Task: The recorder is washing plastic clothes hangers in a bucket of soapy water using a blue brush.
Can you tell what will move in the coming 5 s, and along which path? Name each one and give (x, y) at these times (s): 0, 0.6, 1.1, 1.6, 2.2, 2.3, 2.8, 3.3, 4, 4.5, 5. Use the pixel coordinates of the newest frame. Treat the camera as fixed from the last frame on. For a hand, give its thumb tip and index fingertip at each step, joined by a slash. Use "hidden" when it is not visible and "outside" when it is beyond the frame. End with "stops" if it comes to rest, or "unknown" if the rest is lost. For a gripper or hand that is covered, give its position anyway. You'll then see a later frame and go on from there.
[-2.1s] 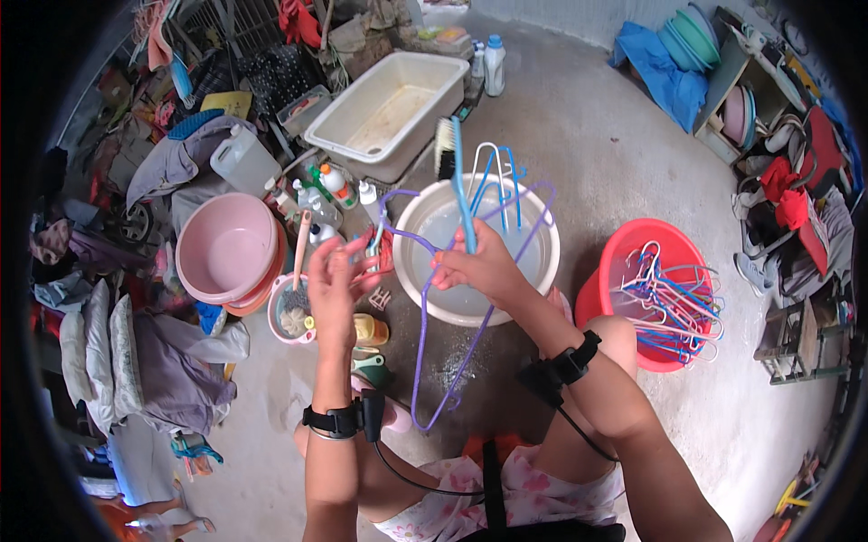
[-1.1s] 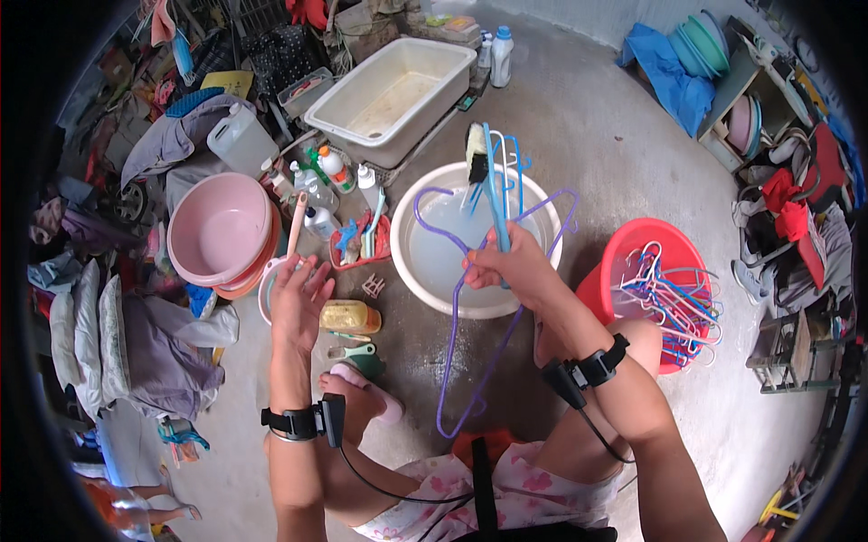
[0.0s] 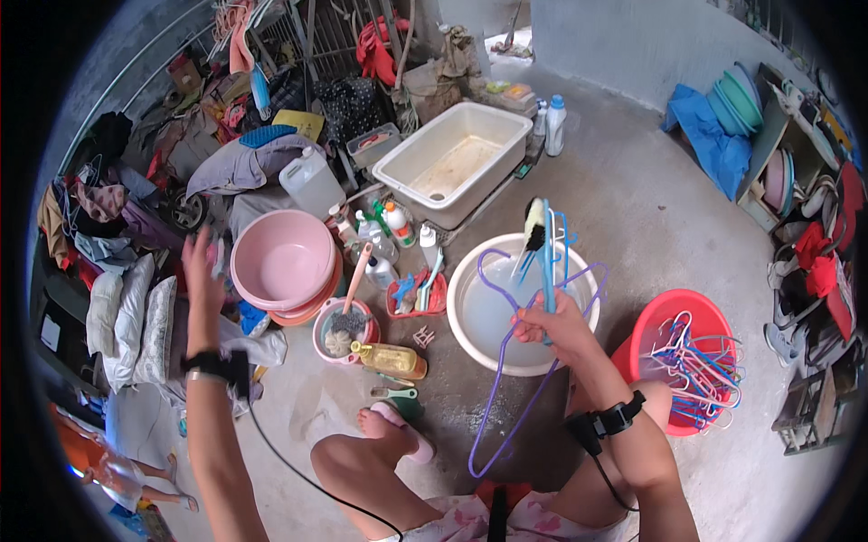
purple plastic hanger: (532, 350) (541, 354) (542, 361) (525, 337) (513, 337) (513, 337) (434, 320) (453, 325) (480, 320) (460, 326) (471, 333)
blue scrub brush: (547, 255) (561, 253) (555, 261) (533, 251) (528, 250) (533, 255) (560, 271) (550, 335) (516, 299) (552, 322) (515, 311)
left hand: (221, 250)/(206, 225) (299, 305)/(309, 300) (180, 345)/(194, 338) (495, 342)/(511, 336) (479, 332)/(520, 353) (479, 339)/(521, 362) (412, 313)/(445, 324) (439, 306)/(467, 330) (466, 301)/(494, 327) (447, 306)/(474, 329) (464, 311)/(485, 337)
right hand: (521, 309)/(535, 297) (537, 310)/(551, 298) (532, 313)/(545, 301) (510, 311)/(523, 298) (508, 306)/(517, 292) (511, 308)/(520, 294) (558, 293)/(557, 303) (559, 335)/(560, 332) (526, 349)/(532, 323) (557, 336)/(559, 325) (533, 353)/(537, 330)

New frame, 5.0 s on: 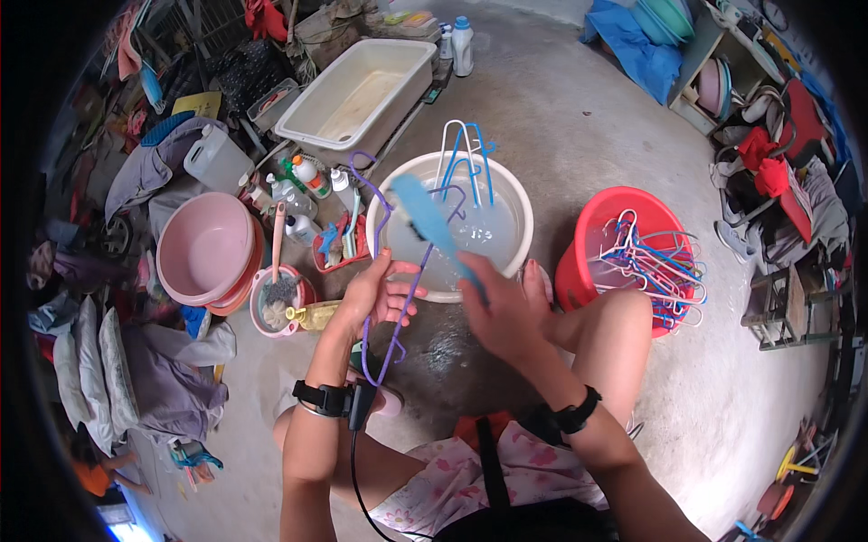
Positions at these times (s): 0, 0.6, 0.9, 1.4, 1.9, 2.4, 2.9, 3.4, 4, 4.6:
purple plastic hanger: (399, 268) (402, 280) (377, 255) (393, 266) (422, 272) (397, 247) (366, 259) (390, 263) (412, 265) (374, 253)
blue scrub brush: (438, 233) (429, 224) (484, 237) (474, 210) (435, 171) (462, 174) (473, 239) (470, 214) (471, 194) (479, 240)
left hand: (386, 246)/(416, 270) (388, 256)/(412, 273) (366, 246)/(393, 260) (383, 252)/(405, 272) (416, 256)/(431, 273) (384, 243)/(412, 260) (359, 243)/(384, 260) (382, 253)/(403, 271) (402, 257)/(418, 273) (372, 267)/(385, 270)
right hand: (468, 276)/(468, 250) (464, 264)/(459, 243) (496, 247)/(496, 236) (511, 240)/(508, 226) (466, 213)/(462, 193) (493, 200)/(486, 195) (487, 244)/(488, 237) (503, 250)/(500, 234) (497, 205)/(494, 198) (502, 253)/(500, 246)

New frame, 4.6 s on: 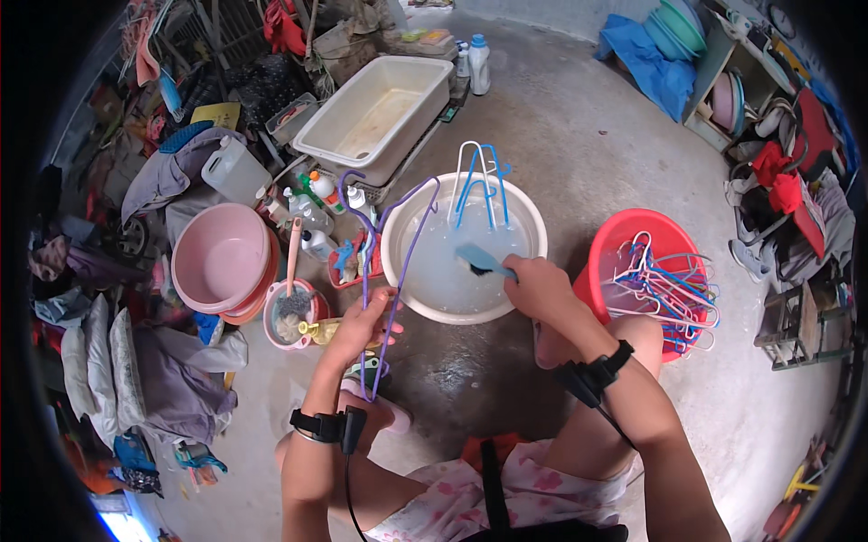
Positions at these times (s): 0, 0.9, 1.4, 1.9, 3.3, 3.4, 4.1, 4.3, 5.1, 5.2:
purple plastic hanger: (385, 274) (360, 271) (379, 280) (364, 285) (398, 295) (398, 303) (381, 292) (399, 283) (374, 284) (376, 282)
blue scrub brush: (490, 263) (493, 264) (468, 206) (487, 266) (457, 214) (470, 213) (478, 256) (441, 229) (492, 276) (487, 267)
left hand: (383, 288)/(396, 290) (349, 291)/(368, 283) (373, 290)/(389, 289) (351, 305)/(370, 298) (381, 301)/(403, 298) (387, 309)/(408, 302) (372, 295)/(391, 292) (391, 288)/(410, 289) (365, 293)/(383, 289) (368, 288)/(386, 285)
right hand: (512, 276)/(511, 269) (509, 267)/(508, 265) (496, 240)/(496, 230) (503, 272)/(502, 273) (490, 250)/(489, 233) (493, 244)/(493, 230) (508, 272)/(506, 266) (487, 269)/(483, 250) (509, 279)/(506, 280) (511, 278)/(508, 276)

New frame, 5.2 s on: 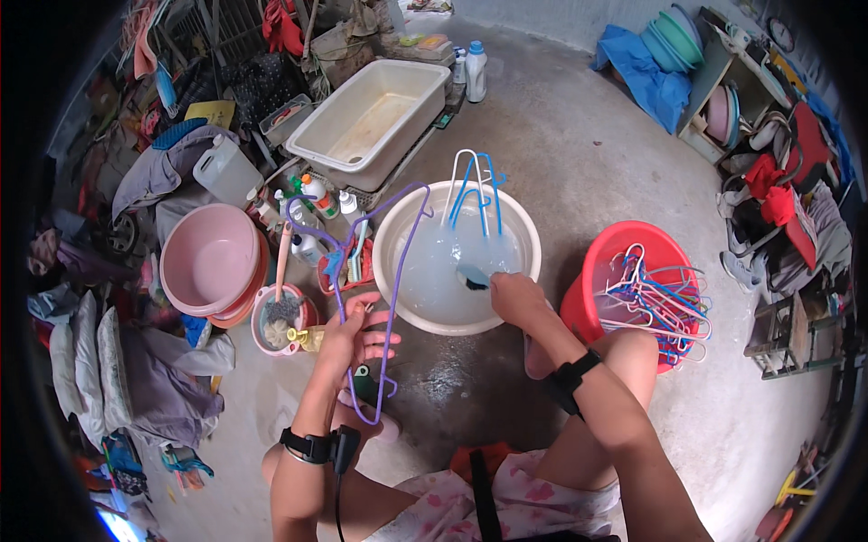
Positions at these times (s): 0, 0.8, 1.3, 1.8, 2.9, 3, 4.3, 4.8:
purple plastic hanger: (368, 291) (368, 230) (336, 189) (309, 178) (337, 187) (338, 189) (375, 242) (389, 233)
blue scrub brush: (479, 278) (430, 256) (468, 256) (496, 247) (448, 267) (447, 266) (484, 248) (476, 275)
left hand: (359, 298)/(377, 294) (376, 238)/(385, 223) (336, 187)/(343, 174) (304, 172)/(310, 159) (339, 187)/(356, 171) (342, 189)/(358, 173) (382, 241)/(405, 245) (391, 247)/(414, 255)
right hand: (503, 289)/(500, 287) (465, 303)/(459, 272) (504, 287)/(499, 277) (509, 272)/(505, 268) (497, 281)/(494, 273) (495, 278)/(493, 271) (510, 267)/(515, 265) (510, 286)/(511, 283)

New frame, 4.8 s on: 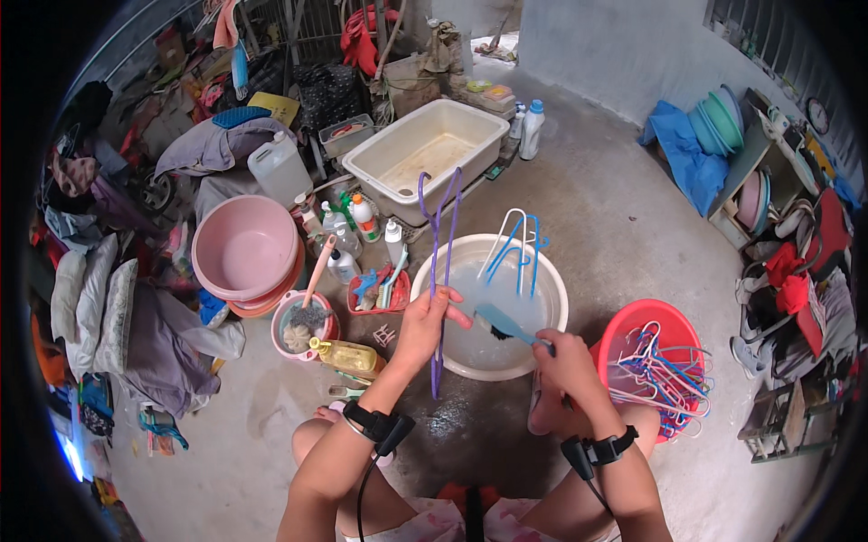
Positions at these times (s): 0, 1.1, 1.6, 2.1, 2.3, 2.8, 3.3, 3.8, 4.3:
purple plastic hanger: (442, 271) (486, 312) (453, 313) (442, 298) (421, 284) (451, 330) (461, 330) (417, 315) (419, 315)
blue scrub brush: (510, 327) (504, 248) (476, 252) (486, 241) (504, 208) (523, 228) (473, 234) (529, 256) (506, 337)
left hand: (442, 285)/(459, 297) (487, 326)/(491, 327) (395, 270)/(418, 279) (401, 275)/(430, 266) (409, 294)/(422, 262) (464, 388)/(486, 381) (443, 372)/(441, 342) (413, 323)/(423, 336) (410, 310)/(422, 330)
right hand: (539, 342)/(540, 339) (496, 298)/(504, 284) (493, 309)/(484, 292) (501, 287)/(496, 286) (515, 265)/(511, 269) (504, 274)/(519, 275) (462, 299)/(484, 286) (527, 285)/(530, 289) (520, 352)/(520, 346)

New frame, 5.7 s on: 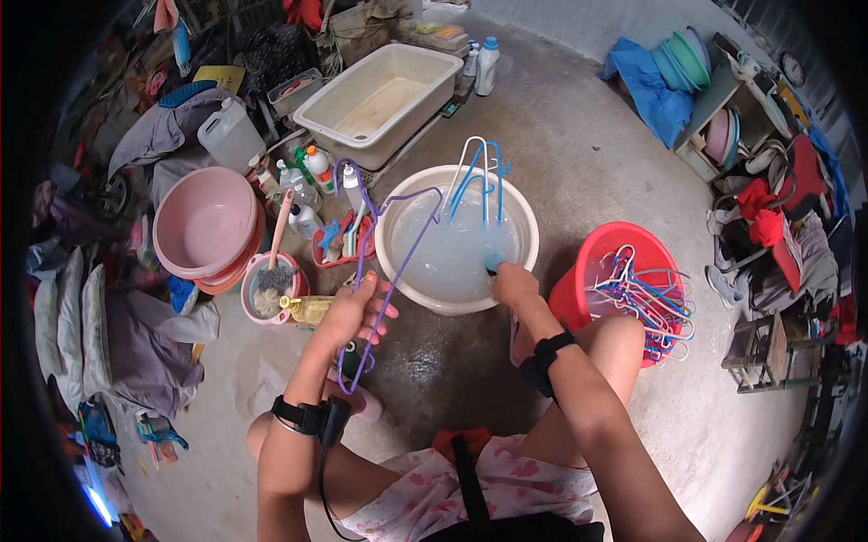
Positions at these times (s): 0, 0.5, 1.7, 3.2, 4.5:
purple plastic hanger: (378, 271) (393, 277) (440, 267) (403, 259) (408, 268)
blue scrub brush: (494, 262) (433, 243) hidden hidden hidden
left hand: (371, 267)/(387, 286) (387, 265)/(405, 285) (408, 292)/(422, 293) (404, 249)/(399, 250) (405, 252)/(400, 249)
right hand: (501, 275)/(501, 271) (464, 295)/(463, 269) (474, 220)/(469, 210) (431, 244)/(429, 241) (431, 250)/(429, 243)

